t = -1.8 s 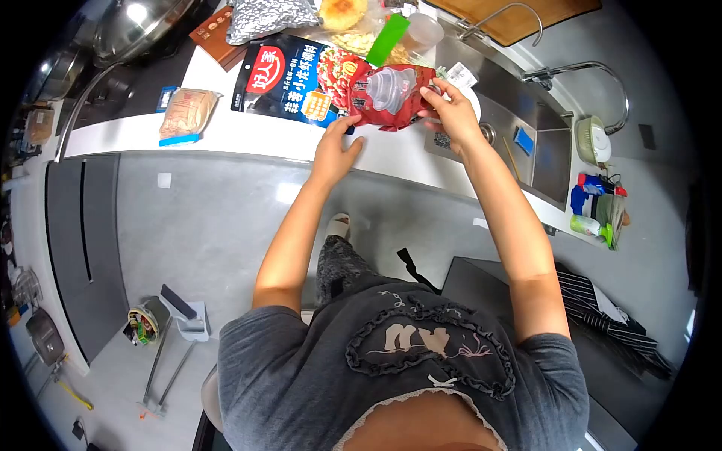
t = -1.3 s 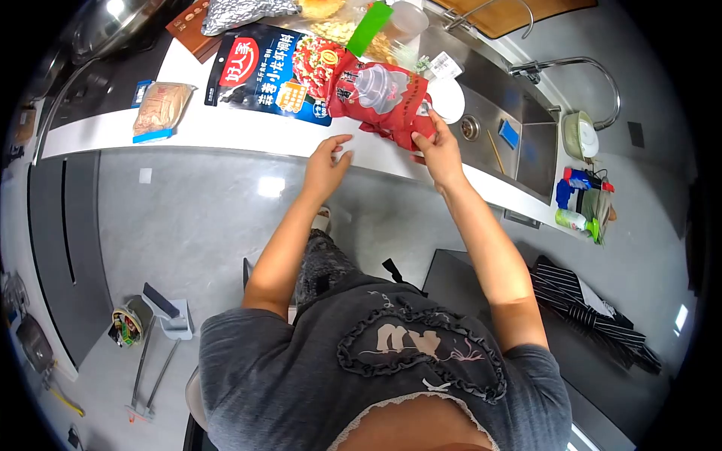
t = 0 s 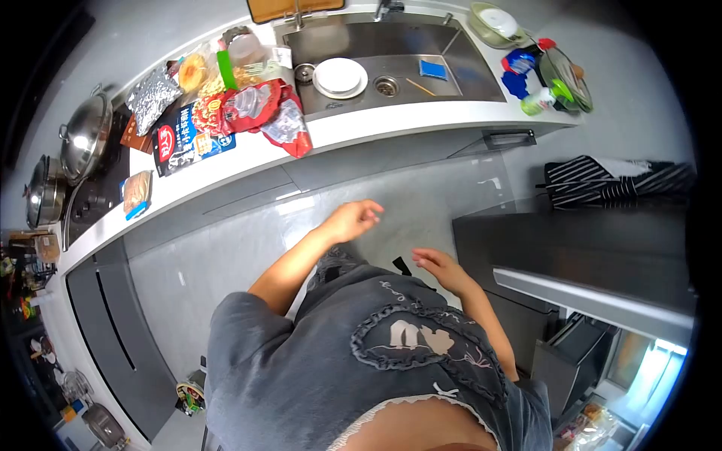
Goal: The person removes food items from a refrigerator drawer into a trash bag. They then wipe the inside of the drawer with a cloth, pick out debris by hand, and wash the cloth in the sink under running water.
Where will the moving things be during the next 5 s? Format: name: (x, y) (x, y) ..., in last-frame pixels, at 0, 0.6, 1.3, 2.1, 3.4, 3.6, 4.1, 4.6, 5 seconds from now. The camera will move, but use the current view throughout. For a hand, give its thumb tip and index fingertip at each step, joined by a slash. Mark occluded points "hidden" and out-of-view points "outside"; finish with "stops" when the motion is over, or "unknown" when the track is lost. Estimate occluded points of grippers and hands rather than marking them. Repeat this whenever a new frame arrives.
red food pouch with clear window: (249, 106) (249, 106) (249, 106) (249, 106) (249, 106) (249, 106) (249, 106) (256, 108) (189, 112)
opened red food pouch with clear window: (288, 125) (288, 125) (284, 121) (299, 130) (204, 127) (206, 137) (232, 134) (338, 105) (333, 105)
left hand: (374, 221)/(378, 210) (345, 191)/(344, 182) (257, 123)/(253, 108) (282, 146)/(291, 147) (239, 184)/(245, 175) (240, 192)/(245, 182) (258, 199)/(257, 179) (252, 120)/(251, 96) (178, 113)/(181, 109)
right hand: (420, 261)/(414, 251) (470, 286)/(463, 280) (299, 130)/(306, 126) (328, 125)/(325, 125) (235, 135)/(222, 135) (237, 145)/(224, 141) (262, 141)/(251, 135) (355, 112)/(355, 113) (353, 114)/(354, 115)

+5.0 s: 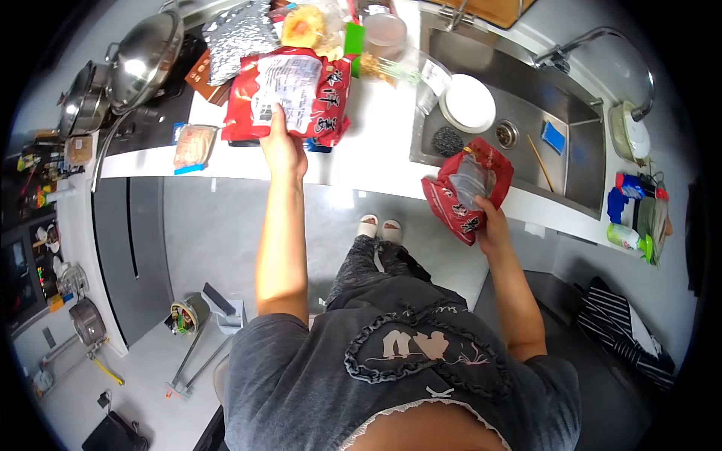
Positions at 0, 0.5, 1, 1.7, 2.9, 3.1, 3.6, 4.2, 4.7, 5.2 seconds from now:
red food pouch with clear window: (288, 96) (258, 111) (269, 122) (293, 97) hidden hidden hidden hidden hidden hidden
opened red food pouch with clear window: (468, 188) (458, 181) (433, 170) (373, 125) hidden hidden hidden hidden hidden hidden
left hand: (274, 105)/(278, 94) (246, 129)/(254, 108) (270, 143)/(265, 119) (295, 103)/(297, 97) (479, 358)/(481, 354) (478, 359)/(479, 352) (478, 341)/(477, 333) outside (506, 450)/outside outside
right hand: (479, 199)/(477, 191) (468, 191)/(463, 180) (443, 182)/(439, 170) (378, 129)/(378, 123) (471, 415)/(474, 413) outside outside (517, 440)/(521, 436) (524, 432)/(534, 429) (524, 426)/(533, 426)

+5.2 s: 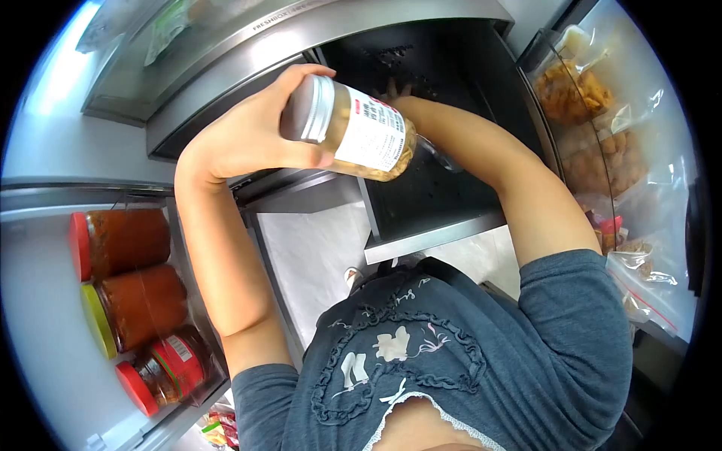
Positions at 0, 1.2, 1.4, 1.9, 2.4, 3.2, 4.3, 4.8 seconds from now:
clear jar with silver lid and white label: (352, 129) (272, 256) (285, 297) (297, 397) outside outside hidden hidden
yellow-white box with clear food bag: hidden (369, 121) (341, 170) (373, 288) (295, 449) outside outside hidden
left hand: (324, 162)/(330, 80) (254, 282)/(201, 218) (257, 323)/(213, 257) (300, 410)/(263, 385) outside outside (236, 449)/outside (245, 412)/(245, 407)
right hand: (379, 123)/(377, 87) (390, 131)/outside (367, 185)/outside (356, 277)/(303, 201) (257, 413)/(177, 385) (204, 448)/(179, 447) (231, 413)/(222, 407) (297, 399)/(295, 387)

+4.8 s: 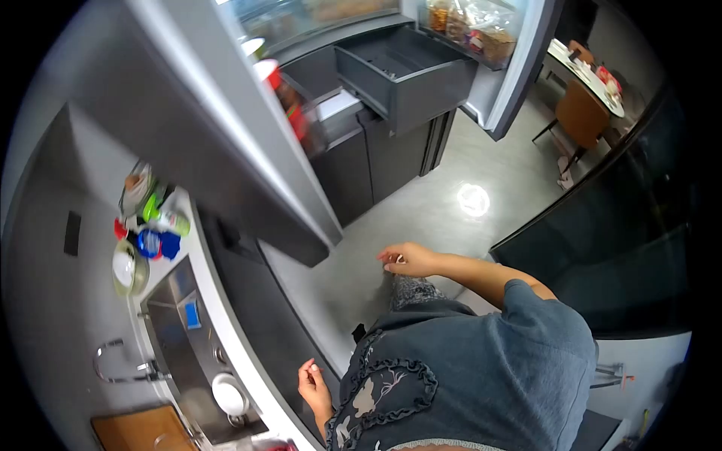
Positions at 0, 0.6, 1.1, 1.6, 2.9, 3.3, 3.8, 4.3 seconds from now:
left hand: (314, 366)/(313, 362) (375, 223)/(370, 223) (381, 135)/(380, 137) (385, 78)/(366, 87) (396, 91)/(375, 88) (399, 92)/(378, 89) (402, 93)/(390, 87) (390, 86)/(373, 84)
right hand: (388, 267)/(380, 258) (452, 84)/(450, 69) (491, 97)/(493, 92) (489, 94)/(492, 89) (482, 76)/(483, 77) stops

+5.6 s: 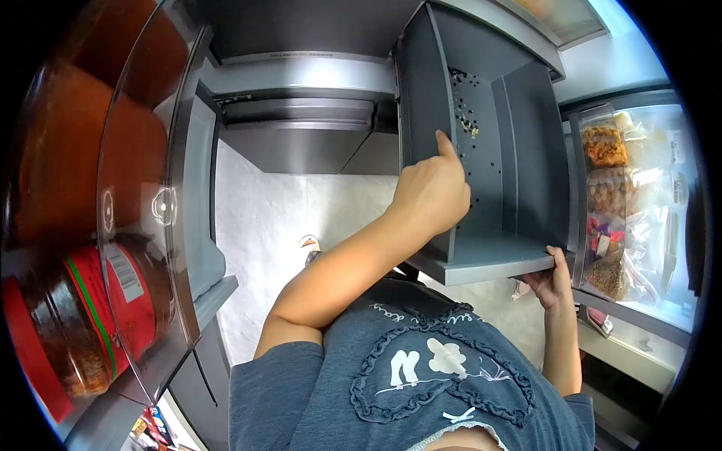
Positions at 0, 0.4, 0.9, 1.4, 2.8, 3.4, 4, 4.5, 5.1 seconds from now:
left hand: (454, 186)/(432, 140) (455, 189)/(432, 143) (446, 190)/(411, 150) (390, 221)/(399, 216) (397, 205)/(401, 194) (338, 230)/(336, 227) (298, 360)/(300, 357) (236, 381)/(236, 377) (268, 406)/(273, 404)
right hand: (552, 243)/(536, 246) (552, 249)/(543, 251) (510, 270)/(517, 232) (512, 275)/(507, 255) (519, 246)/(518, 224) (532, 288)/(533, 275) (486, 331)/(444, 344) (186, 423)/(186, 422) (90, 215)/(90, 199)

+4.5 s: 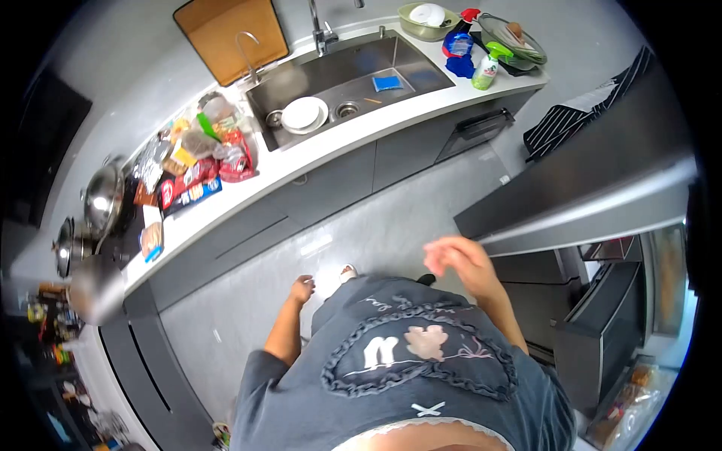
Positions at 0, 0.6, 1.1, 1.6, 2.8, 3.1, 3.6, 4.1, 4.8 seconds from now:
left hand: (312, 279)/(311, 277) (272, 320)/(274, 324) (277, 290)/(279, 297) (301, 304)/(301, 306) (213, 382)/(214, 383) (215, 399)/(219, 399) (222, 427)/(225, 425) (230, 423)/(234, 421) (227, 427)/(227, 424)
right hand: (448, 251)/(430, 249) (437, 87)/(447, 85) (457, 72)/(462, 68) (448, 63)/(456, 63) (114, 271)/(110, 270) (140, 378)/(142, 380) (187, 422)/(189, 421) (223, 446)/(224, 441) outside/(225, 448)

